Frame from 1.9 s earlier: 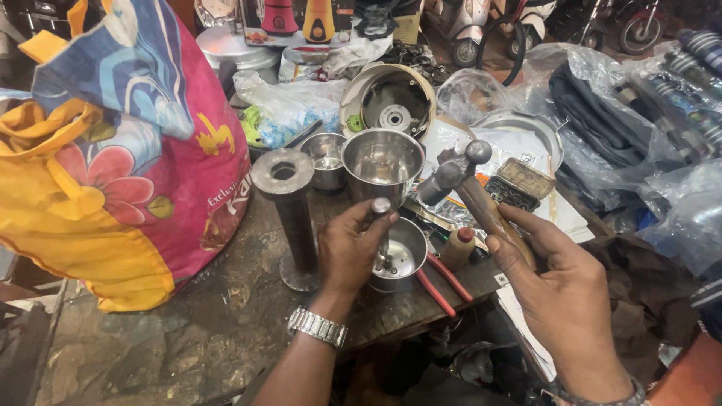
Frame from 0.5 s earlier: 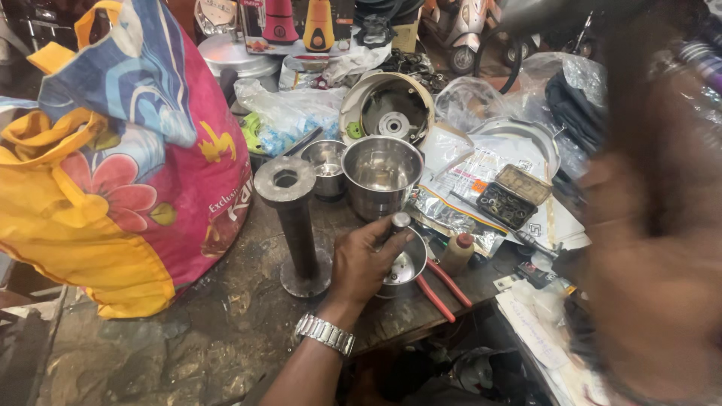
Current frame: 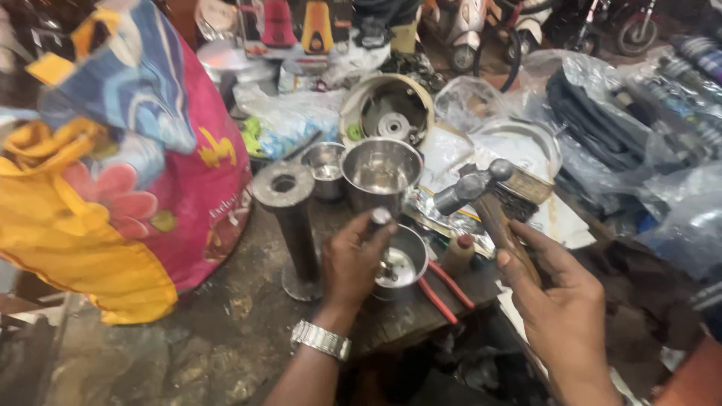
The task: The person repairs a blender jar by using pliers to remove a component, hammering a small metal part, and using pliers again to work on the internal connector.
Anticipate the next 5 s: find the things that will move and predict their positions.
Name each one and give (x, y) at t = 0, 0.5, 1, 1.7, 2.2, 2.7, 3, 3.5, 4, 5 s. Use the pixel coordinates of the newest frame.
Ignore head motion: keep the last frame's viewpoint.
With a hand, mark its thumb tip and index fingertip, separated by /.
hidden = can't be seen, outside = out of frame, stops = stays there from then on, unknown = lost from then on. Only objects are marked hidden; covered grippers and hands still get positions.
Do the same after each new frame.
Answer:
ball-peen hammer with wooden handle: (492, 219) (492, 226) (507, 188) (578, 145) (544, 161) (515, 174) (507, 182) (496, 194) (486, 205) (505, 246)
steel punch rod: (380, 237) (384, 242) (394, 246) (389, 246) (390, 248) (391, 247) (393, 247) (390, 246) (387, 252) (386, 245)
left hand: (392, 228)/(385, 212) (399, 236)/(394, 220) (410, 245)/(404, 225) (403, 247)/(398, 228) (405, 247)/(401, 228) (404, 248)/(402, 230) (407, 247)/(403, 227) (401, 250)/(395, 232) (402, 249)/(395, 230) (402, 240)/(399, 229)
right hand: (501, 257)/(513, 227) (505, 263)/(514, 235) (544, 244)/(554, 194) (567, 214)/(595, 157) (514, 278)/(506, 212) (528, 235)/(546, 172) (493, 280)/(492, 217) (601, 202)/(626, 189) (493, 256)/(508, 199) (507, 289)/(519, 252)

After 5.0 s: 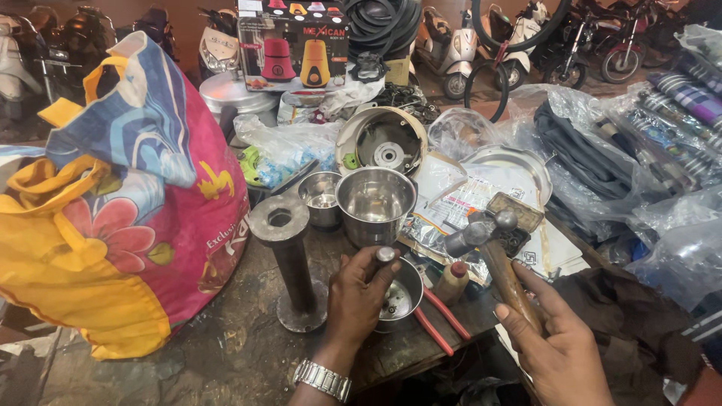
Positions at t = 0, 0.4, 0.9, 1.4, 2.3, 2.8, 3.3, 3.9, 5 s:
ball-peen hammer with wooden handle: (501, 271) (504, 273) (501, 276) (517, 282) (537, 290) (551, 292) (550, 297) hidden (464, 352)
steel punch rod: (381, 271) (384, 271) (397, 277) (421, 283) (383, 265) (435, 278) (438, 280) (457, 281) (393, 282)
small steel blender jar with cream base: (396, 295) (396, 295) (397, 292) (409, 289) (399, 290) (426, 292) (425, 292) (425, 292) (385, 295)
left hand: (397, 265)/(394, 254) (396, 264)/(394, 254) (411, 274)/(406, 257) (432, 285)/(422, 261) (393, 256)/(391, 241) (433, 279)/(428, 260) (431, 278)/(429, 262) (445, 283)/(439, 264) (391, 287)/(387, 266)
right hand: (504, 315)/(515, 276) (503, 314)/(512, 274) (502, 315)/(514, 269) (508, 326)/(525, 269) (532, 337)/(552, 302) (537, 339)/(557, 304) (533, 345)/(550, 304) (543, 357)/(560, 304) (478, 385)/(474, 345)

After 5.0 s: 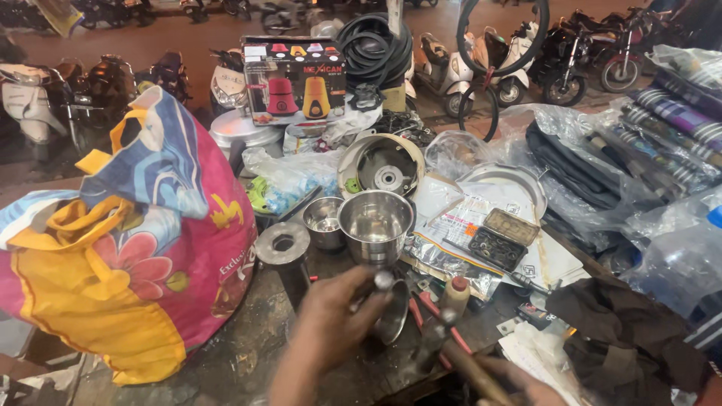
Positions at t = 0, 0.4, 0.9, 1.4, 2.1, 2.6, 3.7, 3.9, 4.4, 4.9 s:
ball-peen hammer with wooden handle: (463, 363) (358, 392) (376, 379) stops
steel punch rod: (375, 293) (319, 322) (239, 364) stops
small steel blender jar with cream base: (384, 309) (372, 307) (369, 301) (376, 299) (385, 299) (393, 296) (375, 309) (378, 308) (383, 314) (383, 314)
yellowish coupler on metal shaft: hidden hidden hidden hidden hidden hidden hidden hidden (368, 275) (402, 283)
left hand: (384, 300)/(380, 280) (262, 367)/(260, 349) (340, 318)/(328, 320) (367, 309)/(325, 280) (400, 315)/(361, 269) (407, 317)/(364, 267) (277, 255)/(273, 252) (261, 274)/(254, 261) (375, 274)/(364, 266) (405, 305)/(394, 269)
right hand: (483, 397)/(478, 358) outside/(386, 380) (369, 334)/(378, 315) (409, 312)/(397, 309) (406, 329)/(395, 307) (424, 319)/(418, 306) (410, 343)/(403, 322) (414, 342)/(407, 327) (413, 313)/(415, 278) (426, 295)/(420, 284)

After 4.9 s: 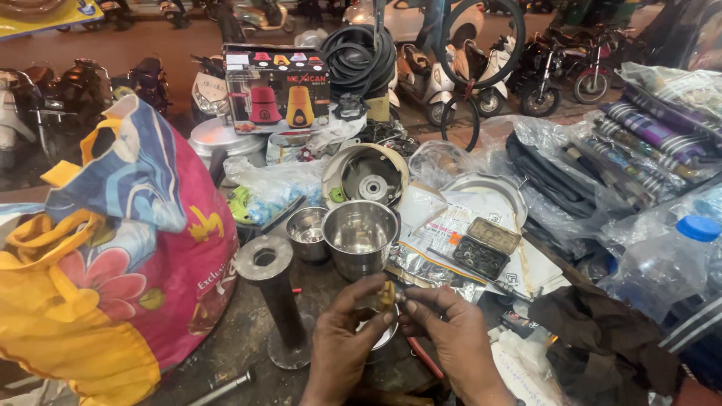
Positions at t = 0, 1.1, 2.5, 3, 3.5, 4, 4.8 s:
red-handled pliers: (421, 350) (412, 322) (408, 321) (401, 326) (400, 328) (420, 323) (363, 298)
yellowish coupler on metal shaft: (388, 295) (374, 301) (355, 275) (360, 277) (364, 273) (440, 252) (383, 234)
left hand: (391, 318)/(381, 281) (381, 321)/(378, 281) (360, 289)/(351, 260) (367, 292)/(357, 261) (370, 289)/(356, 254) (414, 384)/(428, 370) (416, 337)/(388, 293)
right hand: (412, 307)/(406, 296) (416, 344)/(413, 331) (407, 355)/(404, 335) (399, 366)/(398, 334) (393, 372)/(400, 323) (433, 389)/(411, 356) (465, 309)/(471, 279)

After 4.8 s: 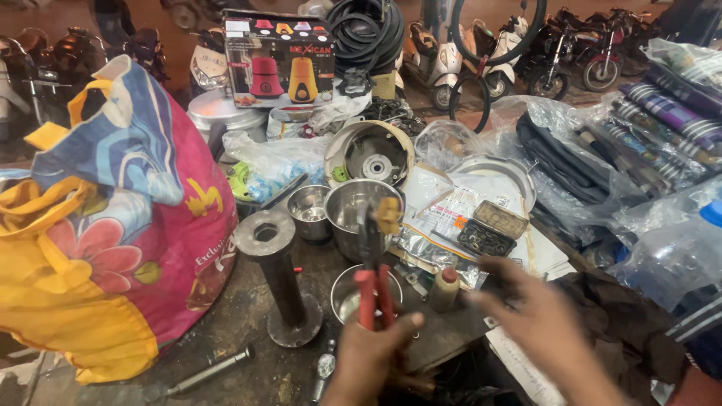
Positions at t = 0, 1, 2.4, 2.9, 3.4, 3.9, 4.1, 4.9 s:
red-handled pliers: (373, 277) (372, 271) (380, 275) (380, 276) (380, 276) (368, 272) (365, 272) (339, 260)
yellowish coupler on metal shaft: (387, 215) (399, 214) hidden hidden hidden (415, 230) (410, 229) (375, 209)
dark brown rag: (626, 329) (520, 321) (427, 262) (419, 235) (453, 273) (540, 290) (568, 322) (590, 361)
left hand: (419, 321)/(391, 276) (407, 319)/(388, 310) (373, 312)/(360, 284) (401, 331)/(382, 303) (377, 298)/(367, 272) (363, 307)/(352, 272) (361, 304)/(352, 267) (360, 294)/(336, 282)
right hand: (470, 294)/(477, 264) (543, 326)/(541, 286) (420, 193)/(414, 213) (418, 216)/(433, 187) (420, 202)/(422, 235) (519, 242)/(533, 233) (542, 312)/(568, 278) (384, 357)/(385, 340)

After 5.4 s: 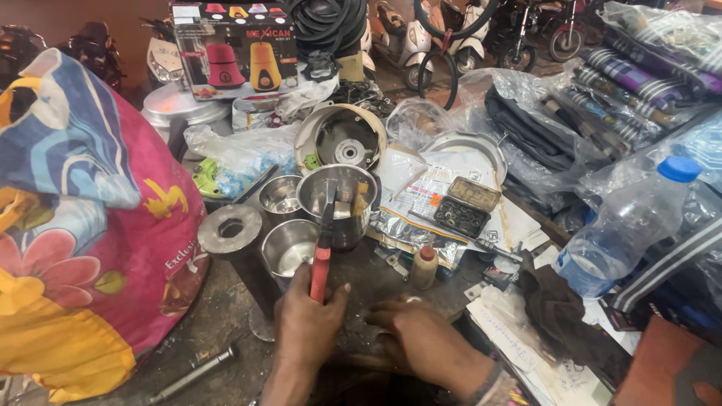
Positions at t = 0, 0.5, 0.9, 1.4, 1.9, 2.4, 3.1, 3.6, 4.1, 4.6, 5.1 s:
ball-peen hammer with wooden handle: (361, 361) (361, 361) (361, 361) (361, 361) (361, 361) (361, 361) (361, 361) (381, 360) (390, 360) hidden hidden
red-handled pliers: (323, 253) (335, 250) (323, 247) (331, 255) (323, 247) (358, 269) (347, 263) (335, 259) (171, 256) (141, 255) (153, 239)
yellowish coupler on metal shaft: (355, 198) (365, 199) (352, 200) (360, 208) (354, 201) (393, 219) (390, 227) (368, 213) (256, 203) (224, 226) (223, 219)
dark brown rag: (564, 325) (543, 309) (652, 305) (619, 344) (619, 344) (619, 344) (619, 344) (619, 344) (619, 344) hidden hidden
left hand: (347, 287)/(321, 277) (358, 291)/(333, 286) (349, 286)/(322, 285) (355, 293)/(327, 290) (352, 290)/(326, 285) (376, 307)/(352, 292) (366, 303)/(340, 289) (348, 304)/(322, 293) (166, 328)/(124, 302) (118, 319)/(96, 307) (129, 295)/(117, 297)
right hand: (386, 345)/(370, 321) (552, 311)/(528, 277) (623, 337)/(628, 301) (430, 373)/(417, 330) (426, 368)/(416, 326) (384, 234)/(392, 195) (386, 243)/(412, 200) (372, 399)/(371, 352) (403, 384)/(404, 348) (341, 241)/(337, 170) (180, 218)/(163, 142)

